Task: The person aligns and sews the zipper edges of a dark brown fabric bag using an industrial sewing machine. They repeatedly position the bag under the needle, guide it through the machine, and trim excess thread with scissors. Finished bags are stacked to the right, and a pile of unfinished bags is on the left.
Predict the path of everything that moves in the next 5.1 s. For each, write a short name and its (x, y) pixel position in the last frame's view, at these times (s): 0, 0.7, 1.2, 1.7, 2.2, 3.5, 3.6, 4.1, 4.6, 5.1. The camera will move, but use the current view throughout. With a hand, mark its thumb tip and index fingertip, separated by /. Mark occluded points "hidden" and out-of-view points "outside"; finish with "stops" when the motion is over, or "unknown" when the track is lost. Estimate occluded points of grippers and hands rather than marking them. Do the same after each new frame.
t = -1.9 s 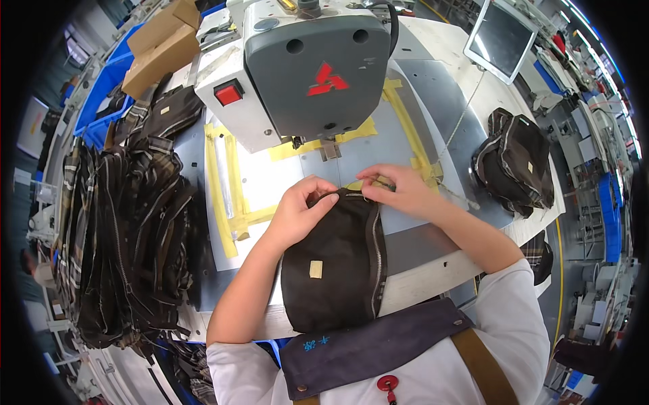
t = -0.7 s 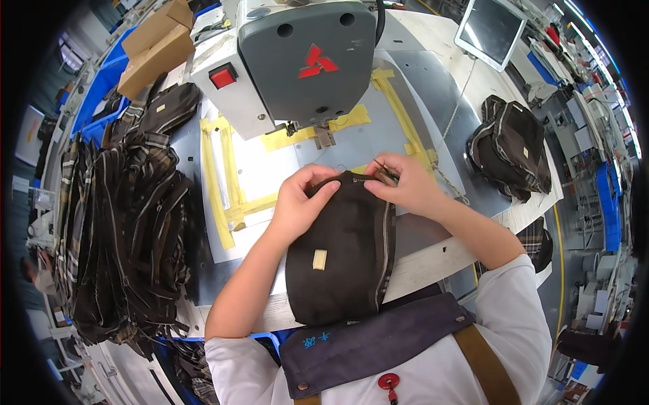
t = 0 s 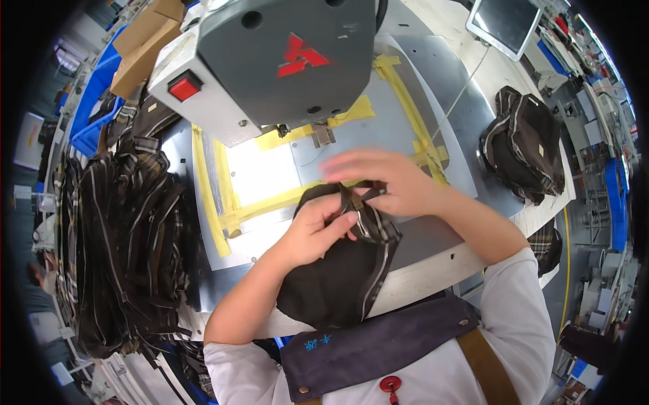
dark brown zippered fabric bag: (337, 258) (332, 250) (328, 244) (327, 231) (328, 224) (330, 224) stops
black thread snips: (373, 191) (371, 163) (360, 142) (354, 161) (349, 181) (347, 183) (347, 182) (345, 184) (352, 174) (352, 179)
left hand: (352, 214)/(357, 214) (357, 212)/(343, 221) (352, 205)/(340, 218) (326, 185)/(324, 204) (327, 188)/(334, 194) (329, 192)/(333, 195) (330, 192)/(333, 197) (331, 194)/(334, 201) (329, 190)/(337, 187) (334, 195)/(340, 189)
right hand: (360, 197)/(332, 184) (352, 174)/(345, 171) (334, 157)/(329, 152) (362, 159)/(362, 160) (339, 194)/(358, 179) (347, 196)/(356, 181) (344, 196)/(359, 183) (345, 195)/(362, 187) (350, 185)/(367, 175) (353, 189)/(368, 178)

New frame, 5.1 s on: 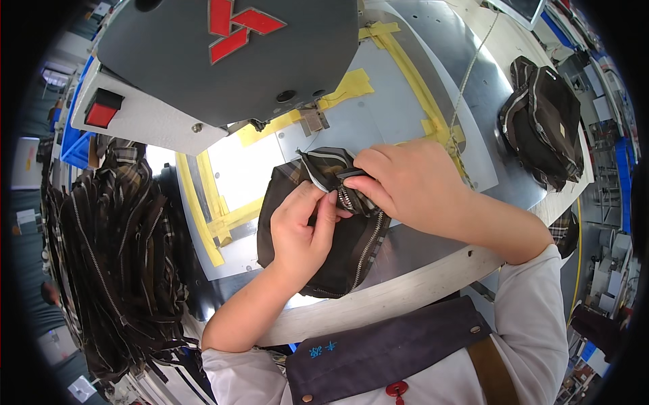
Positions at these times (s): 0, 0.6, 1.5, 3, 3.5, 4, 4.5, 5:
left hand: (332, 193)/(339, 185) (328, 188)/(337, 183) (336, 190)/(334, 180) (333, 189)/(327, 185) (337, 194)/(332, 197) (337, 192)/(330, 189) (338, 193)/(334, 200) (337, 191)/(332, 193)
right hand: (353, 186)/(371, 171) (353, 182)/(371, 168) (355, 185)/(369, 170) (356, 191)/(370, 177) (353, 190)/(371, 180) (350, 195)/(371, 179) (352, 194)/(376, 185) (355, 197)/(368, 183)

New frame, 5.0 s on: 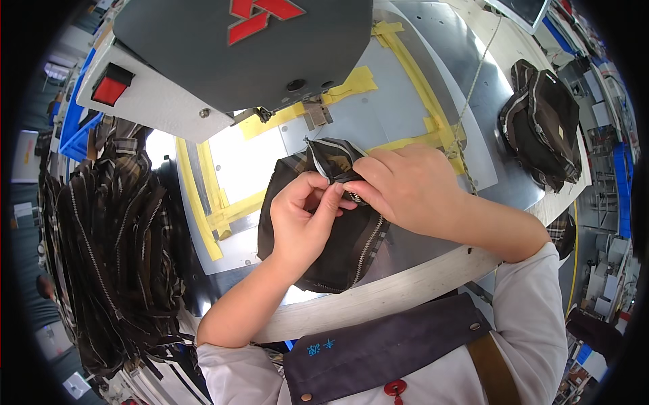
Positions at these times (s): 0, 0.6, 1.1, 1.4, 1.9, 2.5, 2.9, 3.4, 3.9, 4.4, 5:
black thread snips: (351, 177) (350, 178) (354, 176) (359, 168) (356, 172) (360, 178) (357, 176) (358, 177) (365, 172) (361, 179) (363, 185)
left hand: (339, 186)/(334, 188) (341, 189)/(336, 195) (341, 185)/(338, 193) (341, 185)/(341, 186) (342, 186)/(339, 189) (344, 193)/(336, 199) (344, 191)/(338, 195) (344, 192)/(343, 192) (345, 193)/(347, 184) (345, 192)/(347, 185) (349, 199)/(337, 207)
right hand: (358, 192)/(371, 177) (354, 191)/(375, 178) (356, 188)/(377, 176) (361, 182)/(383, 169) (364, 184)/(385, 173) (368, 189)/(388, 178) (364, 186)/(386, 178) (365, 189)/(387, 178) (362, 185)/(380, 172) (368, 189)/(390, 180) (376, 191)/(390, 185)

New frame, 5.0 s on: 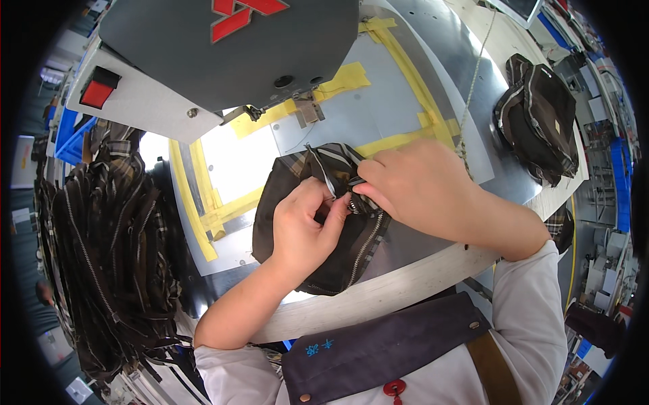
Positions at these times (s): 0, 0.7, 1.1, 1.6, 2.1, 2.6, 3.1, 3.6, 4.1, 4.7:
dark brown zippered fabric bag: (337, 232) (333, 228) (333, 228) (334, 230) (322, 225) (325, 236) (326, 238) (326, 238) (326, 242) (320, 231)
black thread snips: (357, 182) (356, 177) (356, 178) (351, 178) (385, 153) (376, 160) (360, 155) (359, 154) (360, 161) (364, 162)
left hand: (343, 197)/(331, 205) (341, 191)/(342, 188) (342, 192)/(341, 190) (340, 188)/(337, 190) (315, 159)/(297, 143) (323, 168)/(325, 168) (324, 169)/(326, 170) (323, 169)/(326, 171) (326, 172)/(328, 178) (305, 152)/(311, 157)
right hand: (370, 189)/(384, 182) (362, 189)/(386, 177) (365, 190)/(390, 179) (357, 189)/(373, 175) (358, 166)/(351, 151) (351, 173)/(361, 148) (350, 169)/(366, 153) (350, 169)/(367, 153) (348, 176)/(357, 158) (349, 175)/(358, 152)

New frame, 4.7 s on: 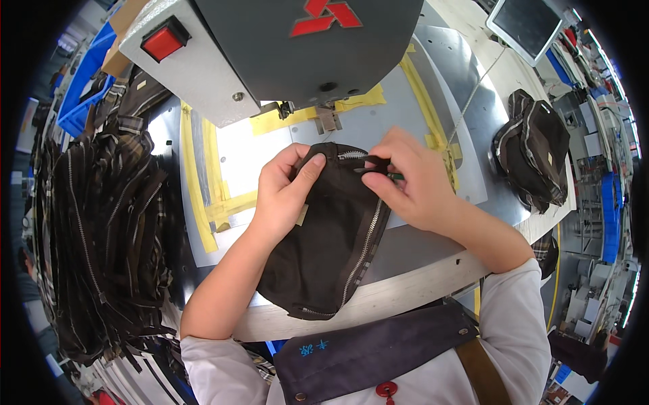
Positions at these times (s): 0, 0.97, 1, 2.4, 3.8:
dark brown zippered fabric bag: (327, 233) (331, 247) stops
black thread snips: (377, 172) (373, 175) (373, 177) (453, 100) (361, 169)
left hand: (320, 157)/(324, 162) (339, 178)/(340, 183) (340, 180)/(340, 184) (338, 177)/(338, 181) (330, 173)/(329, 175)
right hand: (363, 182)/(372, 163) (356, 189)/(363, 174) (356, 192)/(362, 176) (413, 104)/(406, 115) (353, 184)/(370, 171)

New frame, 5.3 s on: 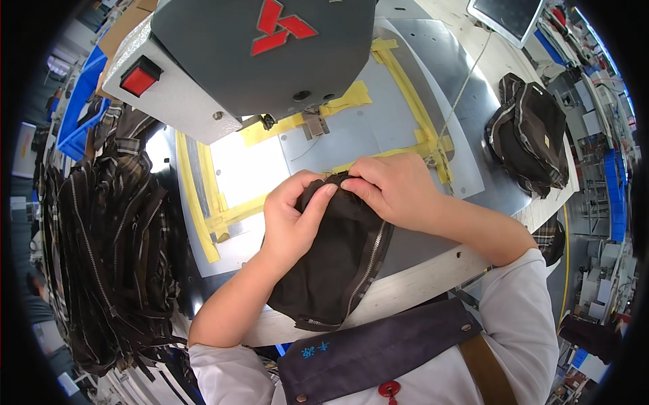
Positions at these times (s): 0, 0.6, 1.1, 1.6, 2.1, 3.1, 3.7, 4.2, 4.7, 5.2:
black thread snips: hidden hidden hidden hidden hidden (368, 168) (361, 191) (359, 161) (342, 175) (336, 181)
right hand: (345, 189)/(361, 180) (345, 189)/(358, 178) (347, 191)/(359, 179) (346, 186)/(356, 171) (347, 189)/(361, 180) (349, 177)/(355, 164) (349, 193)/(355, 180) (344, 178)/(354, 169) (353, 187)/(357, 173) (357, 191)/(359, 182)

